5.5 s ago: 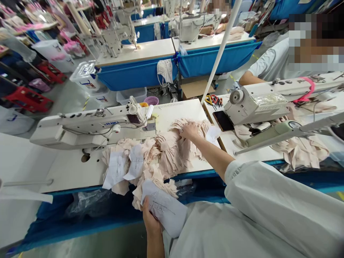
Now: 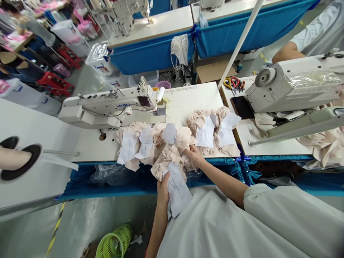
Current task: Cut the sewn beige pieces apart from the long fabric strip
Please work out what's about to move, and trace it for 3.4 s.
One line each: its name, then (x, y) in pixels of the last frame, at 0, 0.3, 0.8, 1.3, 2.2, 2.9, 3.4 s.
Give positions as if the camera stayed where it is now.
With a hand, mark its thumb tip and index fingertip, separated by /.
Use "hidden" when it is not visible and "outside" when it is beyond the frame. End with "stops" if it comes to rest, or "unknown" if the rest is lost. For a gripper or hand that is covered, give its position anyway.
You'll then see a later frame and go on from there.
large bundle of beige fabric pieces: (168, 166) (164, 171) (161, 171) (156, 175) (150, 174) (146, 198) outside
white paper label: (178, 189) (173, 189) (171, 189) (163, 192) (159, 188) (162, 208) outside
beige fabric bundle with paper tag: hidden (182, 137) (186, 141) (175, 131) (178, 140) (177, 143) (177, 143)
left hand: (168, 172)/(164, 169) (160, 174)/(160, 171) (158, 174)/(157, 169) (149, 179)/(149, 173) (142, 179)/(141, 173) (139, 210)/(137, 205) outside

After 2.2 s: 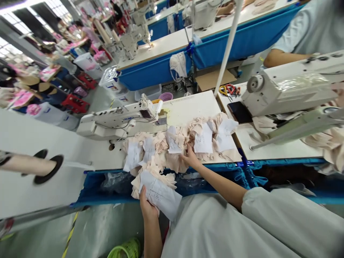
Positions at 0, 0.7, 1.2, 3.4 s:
large bundle of beige fabric pieces: (152, 181) (148, 204) outside hidden
white paper label: (160, 195) (163, 215) outside hidden
left hand: (144, 185)/(144, 180) (141, 215)/(140, 211) outside unknown
right hand: (179, 155)/(184, 144) (191, 193)/(189, 192) (161, 233)/(162, 228) unknown

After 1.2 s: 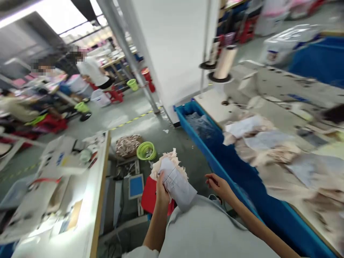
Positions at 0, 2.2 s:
large bundle of beige fabric pieces: (169, 168) outside
white paper label: (177, 184) outside
left hand: (163, 171)/(164, 169) outside

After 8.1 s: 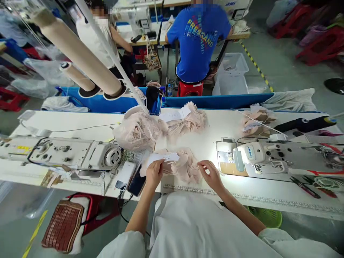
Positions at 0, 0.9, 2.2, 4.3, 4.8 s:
white paper label: (163, 158) (167, 159) (167, 160) (130, 166) (130, 166)
red-handled thread snips: (305, 188) (313, 183) (191, 170) hidden hidden
left hand: (161, 165)/(164, 160) (172, 168)/(173, 165) (169, 167)/(171, 165) (155, 181)/(155, 178) (156, 180)/(152, 177)
right hand: (199, 166)/(197, 166) (299, 187)/(297, 178) (190, 170)/(190, 172) unknown

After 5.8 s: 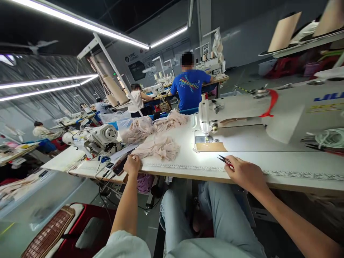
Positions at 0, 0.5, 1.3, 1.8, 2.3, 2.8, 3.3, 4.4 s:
large bundle of beige fabric pieces: (157, 148) (157, 148) (161, 147) (159, 142) (167, 138) (165, 138) (170, 135) (170, 135)
red-handled thread snips: (226, 162) (228, 161) (268, 155) (295, 150) (318, 150) stops
small stack of pale pink fabric pieces: hidden hidden hidden hidden (227, 123) (224, 124) (234, 140) (250, 129)
small fabric stack with brown card: hidden hidden hidden hidden (230, 123) (232, 124) (244, 140) (246, 149)
left hand: (136, 157)/(134, 157) (139, 154)/(133, 156) (158, 152)/(157, 143) (172, 141)/(170, 136) (167, 140)/(167, 131) (166, 140)/(165, 133) (201, 148)/(205, 145) (253, 136)/(257, 142)
right hand: (229, 164)/(228, 163) (222, 164)/(226, 162) unknown

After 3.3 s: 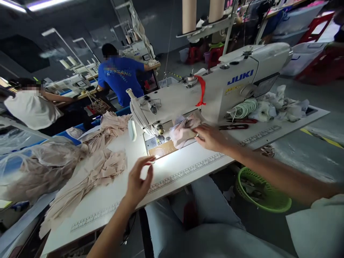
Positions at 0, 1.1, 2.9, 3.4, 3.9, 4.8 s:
small stack of pale pink fabric pieces: (181, 134) (190, 120) stops
small fabric stack with brown card: (188, 129) (193, 137) (176, 151) (178, 153) (172, 154) (179, 159)
left hand: (150, 167)/(154, 159) (195, 128)/(198, 131) (180, 152)/(181, 144) (184, 154)/(181, 161) (182, 154)/(177, 160) (175, 150)/(183, 161)
right hand: (197, 137)/(191, 133) (203, 140)/(196, 139) (187, 147)/(190, 150) (220, 126)/(222, 131) (237, 107)/(238, 109) (197, 166)/(193, 170)

